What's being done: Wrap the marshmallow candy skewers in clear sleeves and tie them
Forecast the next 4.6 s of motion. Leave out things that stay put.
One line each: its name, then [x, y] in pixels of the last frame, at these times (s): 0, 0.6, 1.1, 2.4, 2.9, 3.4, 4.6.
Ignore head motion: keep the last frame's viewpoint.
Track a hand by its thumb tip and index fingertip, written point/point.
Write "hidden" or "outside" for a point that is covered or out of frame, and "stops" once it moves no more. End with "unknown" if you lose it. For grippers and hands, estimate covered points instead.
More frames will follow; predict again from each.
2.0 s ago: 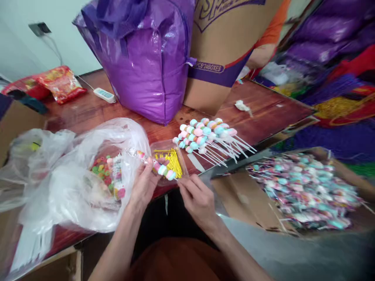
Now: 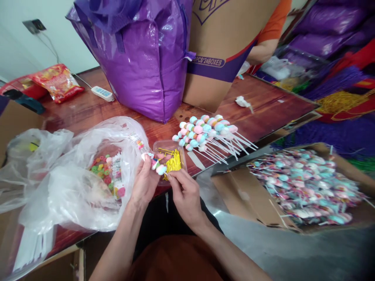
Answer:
pastel marshmallow skewer with blue end: [155, 163] [153, 164] [154, 161] [150, 155] [148, 161] [150, 160] [156, 161]
clear printed candy sleeve: [146, 154] [144, 154] [144, 156] [146, 152] [137, 156] [142, 155] [150, 157]
left hand: [149, 153]/[155, 156] [147, 153]/[152, 155] [147, 152]/[153, 156] [152, 156]/[163, 160] [135, 147]/[137, 151] [140, 150]/[148, 155] [150, 153]/[157, 157]
right hand: [172, 176]/[165, 180] [170, 179]/[162, 178] [175, 171]/[171, 177] [166, 169]/[159, 172] [170, 174]/[165, 177] [170, 172]/[166, 177] [162, 164]/[165, 165]

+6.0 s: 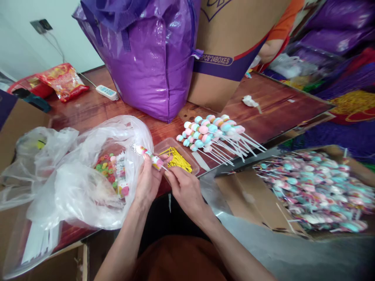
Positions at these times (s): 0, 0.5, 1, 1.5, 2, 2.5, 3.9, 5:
pastel marshmallow skewer with blue end: [150, 157] [138, 155] [115, 158] [149, 155] [152, 149] [160, 149] [203, 151] hidden
clear printed candy sleeve: [149, 156] [138, 155] [114, 157] [149, 155] [152, 149] [160, 149] [203, 151] hidden
gold twist tie: hidden hidden hidden hidden [162, 166] [155, 163] [200, 171] hidden
left hand: [148, 152]/[159, 156] [152, 162]/[160, 161] [129, 172]/[135, 166] [155, 169]/[151, 178] [157, 164]/[155, 168] [160, 165]/[159, 167] unknown
right hand: [170, 171]/[167, 175] [161, 175]/[158, 184] [174, 170]/[171, 175] [182, 162]/[178, 162] [162, 162]/[167, 162] [163, 164]/[165, 170] [204, 176]/[196, 177] unknown

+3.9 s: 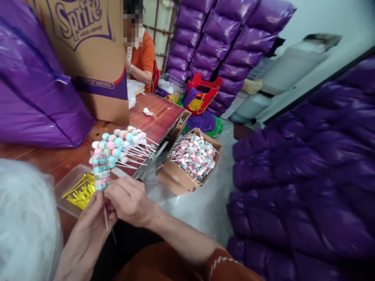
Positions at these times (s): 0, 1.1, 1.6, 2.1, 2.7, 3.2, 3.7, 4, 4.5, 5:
pastel marshmallow skewer with pink end: hidden hidden hidden hidden hidden hidden hidden hidden [85, 184] [82, 193]
clear printed candy sleeve: hidden hidden outside outside [63, 214] [63, 208] [61, 197] [53, 200] [53, 195] [48, 201]

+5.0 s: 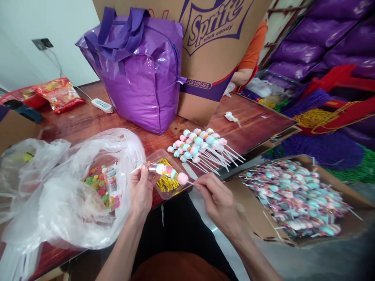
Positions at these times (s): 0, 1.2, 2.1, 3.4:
pastel marshmallow skewer with pink end: [171, 173] [155, 168] [140, 167] [162, 159]
clear printed candy sleeve: [150, 167] [154, 167] [140, 167] [162, 159]
left hand: [147, 165]/[147, 168] [161, 169]/[163, 169] [144, 179]/[147, 179] [160, 175]/[157, 178]
right hand: [199, 183]/[194, 188] [175, 187]/[172, 194] [174, 179]/[171, 181] [161, 175]/[161, 180]

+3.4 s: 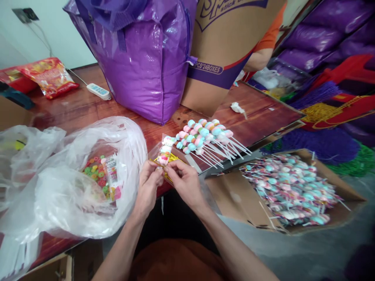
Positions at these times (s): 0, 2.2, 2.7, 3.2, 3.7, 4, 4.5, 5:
pastel marshmallow skewer with pink end: [166, 151] [216, 169] hidden hidden hidden hidden hidden hidden
clear printed candy sleeve: [166, 151] [216, 169] hidden hidden hidden hidden hidden hidden
clear printed candy sleeve: hidden hidden [113, 165] [111, 176] [168, 171] [164, 172] [166, 168] [153, 156]
left hand: [163, 167]/[159, 170] [236, 199]/[237, 204] [118, 170]/[117, 168] [106, 166]/[102, 167] [160, 165]/[167, 167] [167, 169]/[162, 171] [154, 160]/[154, 162] [139, 150]/[143, 156]
right hand: [165, 167]/[164, 172] [242, 202]/[228, 201] unknown

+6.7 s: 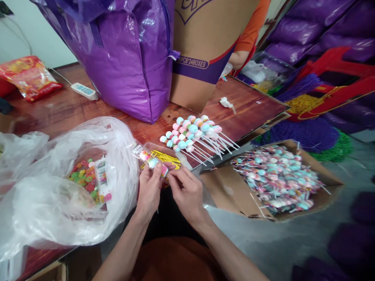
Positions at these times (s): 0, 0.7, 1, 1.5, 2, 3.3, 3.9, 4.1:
pastel marshmallow skewer with pink tip: [152, 162] [137, 158] [122, 176] [107, 180] [136, 159] [152, 154] [160, 156] [161, 157]
clear printed candy sleeve: [151, 161] [137, 158] [123, 176] [106, 179] [136, 159] [152, 154] [160, 156] [161, 157]
gold twist tie: hidden hidden hidden hidden hidden [143, 167] [151, 172] [152, 174]
left hand: [160, 162]/[163, 160] [151, 163]/[158, 162] [147, 189]/[153, 180] [120, 196]/[123, 186] [138, 176]/[139, 183] [149, 167]/[149, 174] [154, 173]/[155, 172] [157, 175]/[155, 173]
right hand: [172, 173]/[166, 178] [162, 181]/[161, 193] [147, 197]/[146, 201] [147, 197]/[144, 205] [174, 162]/[172, 162] [153, 170]/[155, 176] [159, 172]/[159, 173] [158, 171]/[160, 177]

